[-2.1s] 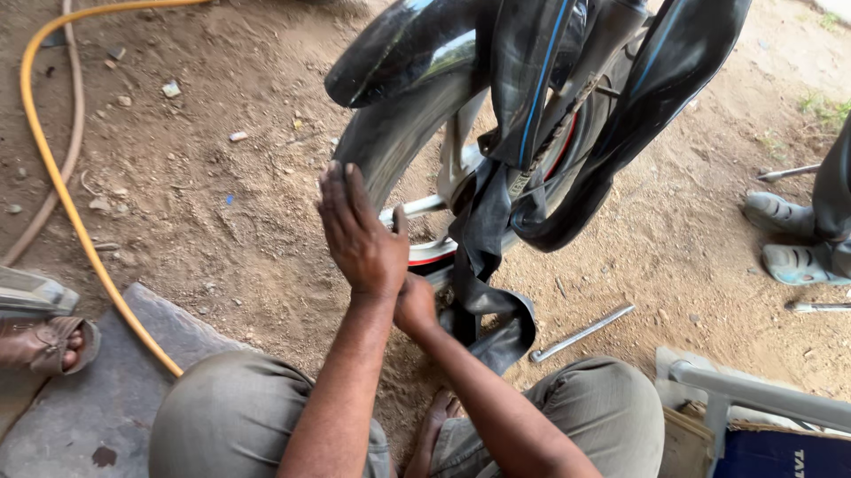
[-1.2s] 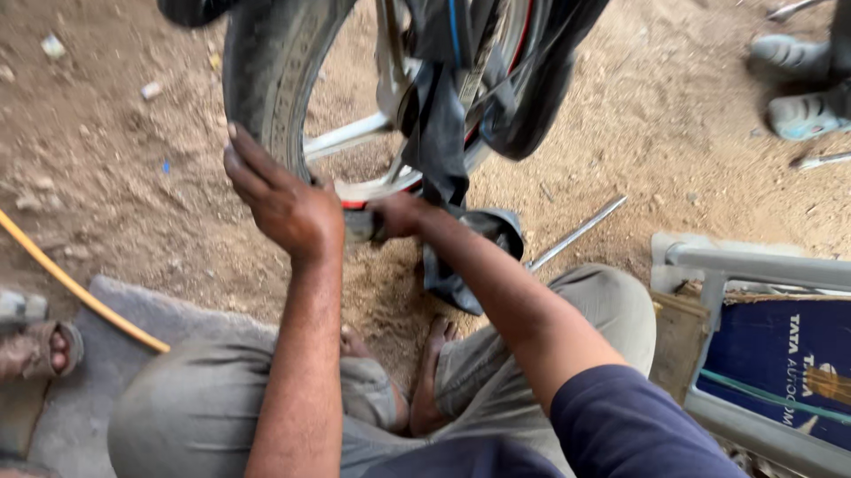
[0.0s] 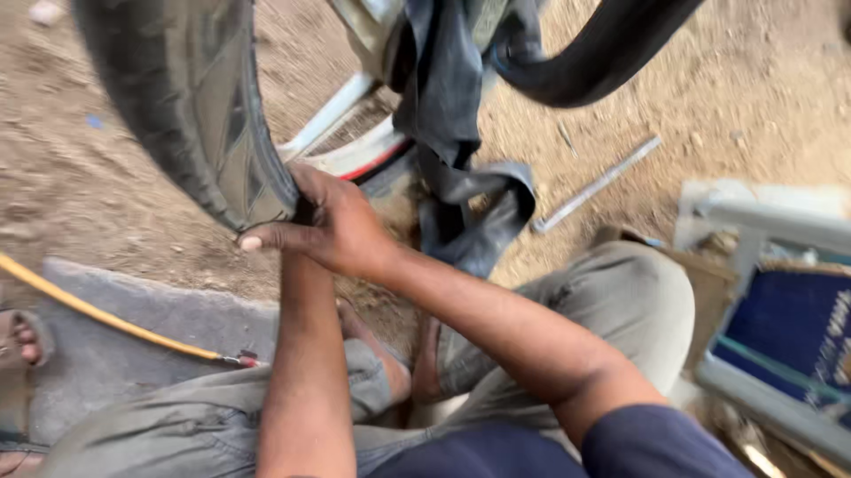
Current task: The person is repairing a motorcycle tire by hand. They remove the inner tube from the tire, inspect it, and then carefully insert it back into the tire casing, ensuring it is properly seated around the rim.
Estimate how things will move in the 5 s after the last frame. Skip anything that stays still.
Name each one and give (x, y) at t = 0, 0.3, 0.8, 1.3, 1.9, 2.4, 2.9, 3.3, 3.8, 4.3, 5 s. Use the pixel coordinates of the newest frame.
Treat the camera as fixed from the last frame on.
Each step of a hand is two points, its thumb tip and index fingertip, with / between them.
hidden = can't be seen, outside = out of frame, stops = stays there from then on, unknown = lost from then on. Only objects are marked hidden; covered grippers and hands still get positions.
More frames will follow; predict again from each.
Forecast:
black rubber inner tube: (449, 166) (449, 166) (457, 191) (435, 218) (375, 225) (391, 244) (357, 303) (301, 337) (313, 383) (297, 283) (202, 356)
motorcycle wheel with black tire and red-striped rim: (273, 93) (306, 116) (302, 163) stops
left hand: (261, 202)/(280, 173) (242, 197)/(259, 180) (439, 232)/(433, 232) (410, 224)/(416, 218) (349, 254)/(339, 237) (368, 264)/(337, 260) (345, 240)/(344, 204) (290, 271)/(304, 232) (311, 360)/(299, 297) (244, 326)/(219, 302) (85, 246)/(122, 213)
right hand: (247, 247)/(256, 176) (318, 227)/(326, 186) (496, 200)/(487, 195) (424, 279)/(417, 269) (424, 200)/(456, 145) (439, 238)/(382, 262) (339, 334)/(360, 257) (375, 330)/(345, 296) (458, 211)/(416, 217) (428, 173)/(413, 184) (390, 405)/(339, 356)

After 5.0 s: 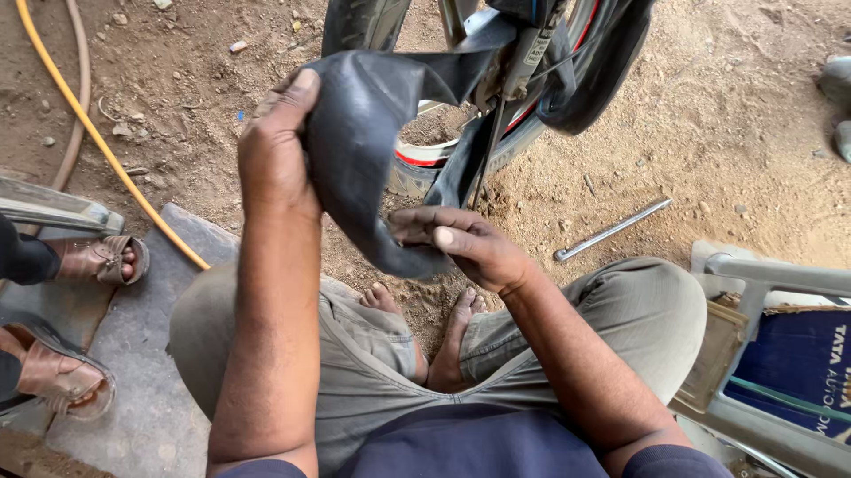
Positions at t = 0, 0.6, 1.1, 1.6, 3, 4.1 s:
black rubber inner tube: (359, 139) (389, 159) (374, 174) (441, 136) (291, 159) (281, 154)
left hand: (305, 74)/(322, 68) (320, 78)/(331, 52) (316, 93)/(341, 45) (342, 95)/(397, 95) (180, 99)/(161, 84) (210, 156)/(208, 114)
right hand: (446, 239)/(405, 223) (427, 321)/(399, 250) (388, 399)/(381, 352) (479, 137)/(452, 128) (394, 242)/(396, 232) (401, 295)/(378, 253)

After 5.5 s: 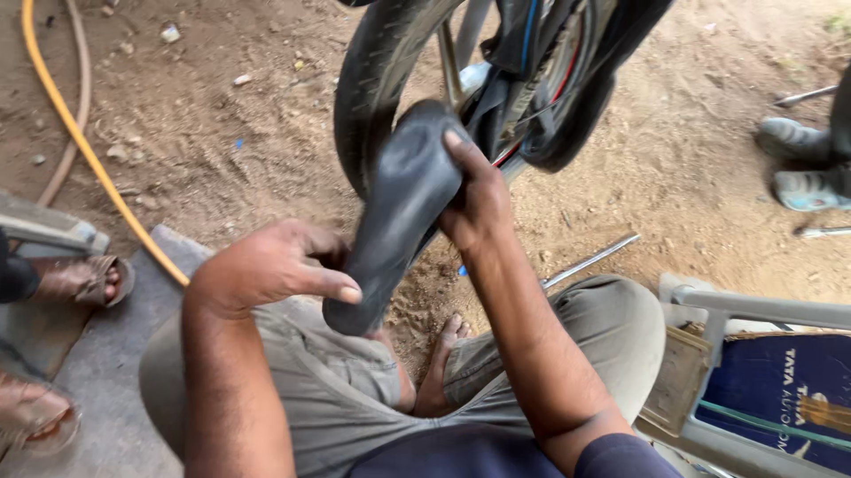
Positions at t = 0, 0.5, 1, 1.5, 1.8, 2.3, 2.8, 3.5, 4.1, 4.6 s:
black rubber inner tube: (406, 199) (385, 227) (399, 205) (381, 262) (431, 243) (464, 225) (451, 152) (472, 114) (312, 163) (255, 231)
left hand: (346, 295)/(360, 268) (374, 226)/(397, 215) (367, 273)/(371, 244) (294, 410)/(297, 346) (355, 352)/(356, 310) (462, 208)/(453, 218) (463, 78)/(467, 74) (499, 178)/(433, 111) (308, 83)/(319, 74) (252, 81)/(267, 64)
right hand: (450, 129)/(435, 122) (366, 340)/(364, 347) (512, 145)/(476, 165) (458, 117)/(440, 120) (515, 109)/(491, 108) (544, 112)/(510, 104) (538, 131)/(491, 97) (624, 95)/(497, 45) (319, 298)/(316, 243) (409, 279)/(394, 255)

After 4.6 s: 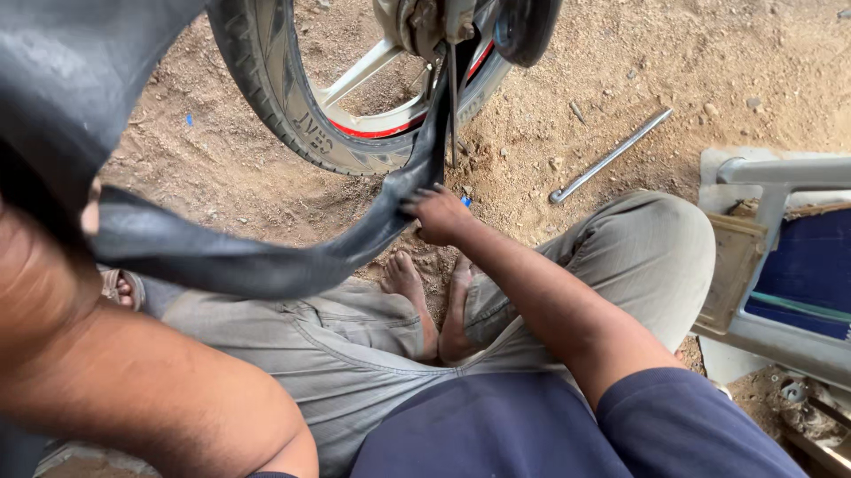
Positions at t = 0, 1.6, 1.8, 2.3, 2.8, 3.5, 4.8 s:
black rubber inner tube: (199, 252) outside outside outside (451, 22) (399, 48) (392, 85)
motorcycle wheel with black tire and red-striped rim: (352, 73) (352, 73) (352, 73) (352, 73) (352, 73) (316, 4) outside
left hand: outside/(14, 90) outside outside outside outside (306, 110)/(218, 125) (338, 118)/(227, 135)
right hand: (419, 228)/(398, 204) (365, 132)/(372, 104) (369, 119)/(366, 90) (377, 139)/(377, 109) (357, 64)/(359, 81) (332, 77)/(326, 69) (387, 137)/(393, 108)

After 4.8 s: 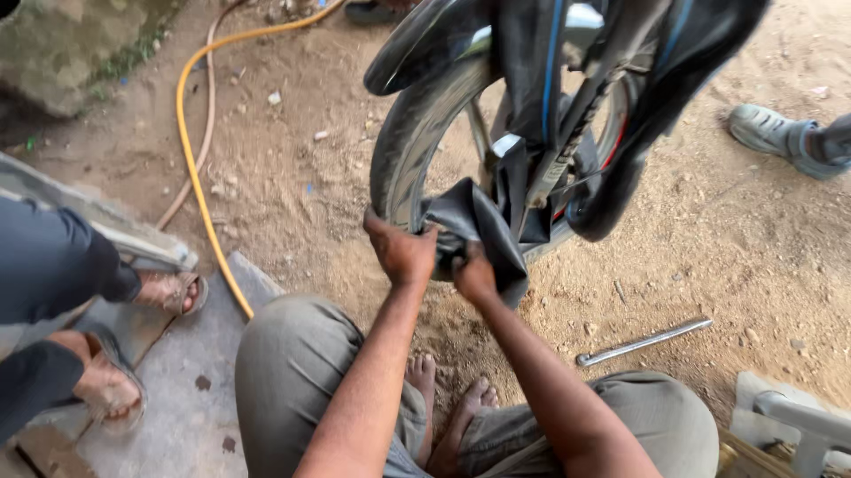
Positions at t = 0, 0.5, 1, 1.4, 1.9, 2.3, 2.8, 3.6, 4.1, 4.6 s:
black rubber inner tube: (479, 226) (474, 224) (485, 251) (492, 244) (503, 209) (509, 179) (508, 192) (445, 204) (410, 198) (415, 218)
motorcycle wheel with black tire and red-striped rim: (465, 153) (463, 145) (490, 158) (478, 180) (493, 182) (498, 174) (506, 164) (490, 165) (463, 160) (441, 155)
left hand: (437, 230)/(363, 212) (433, 232)/(368, 209) (438, 229)/(374, 211) (429, 232)/(367, 216) (427, 202)/(374, 166) (464, 156)/(394, 107) (476, 147)/(415, 104) (462, 277)/(450, 273) (424, 202)/(429, 193) (441, 229)/(456, 254)
right hand: (457, 262)/(469, 244) (443, 254)/(445, 255) (434, 263)/(442, 256) (554, 298)/(528, 287) (538, 219)/(523, 220) (512, 191)/(505, 183) (573, 210)/(532, 225) (432, 232)/(407, 229) (527, 232)/(546, 231) (562, 220)/(567, 207)

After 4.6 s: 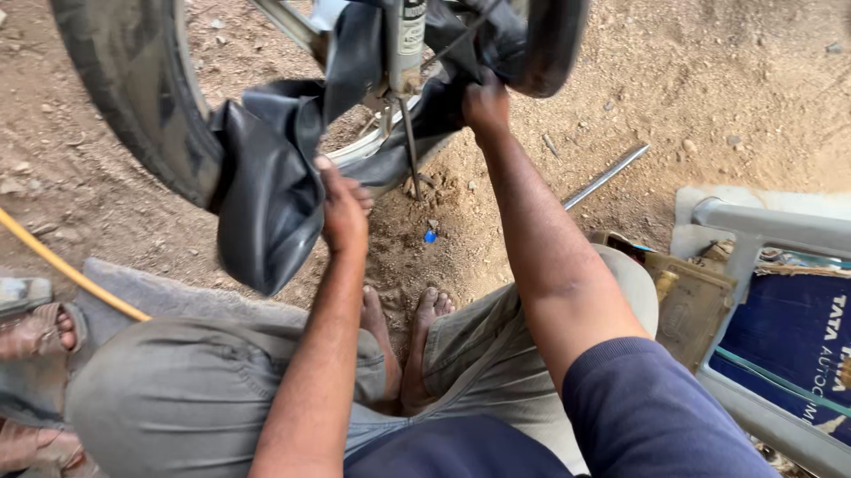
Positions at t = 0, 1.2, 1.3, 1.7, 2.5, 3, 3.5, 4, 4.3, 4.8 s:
black rubber inner tube: (286, 159) (310, 201) (307, 200) (299, 202) (310, 195) (249, 156) (211, 61) (307, 80) (315, 91) (347, 130)
motorcycle wheel with black tire and red-striped rim: (253, 73) (290, 96) (285, 96) (277, 94) (294, 93) (310, 77) (343, 87) (357, 61) (342, 91) (342, 96)
left hand: (322, 166)/(357, 184) (411, 198)/(384, 148) (406, 195)/(384, 147) (400, 206)/(388, 164) (398, 186)/(377, 159) (356, 206)/(296, 183) (207, 102)/(209, 105) (295, 107)/(334, 98) (364, 84)/(392, 116) (333, 222)/(291, 212)
right hand: (473, 79)/(474, 56) (422, 122)/(428, 120) (415, 125)/(417, 124) (413, 151)/(422, 154) (414, 187)/(403, 169) (368, 220)/(358, 182) (437, 118)/(441, 94) (474, 63)/(471, 57) (467, 111)/(482, 106) (464, 114)/(478, 91)

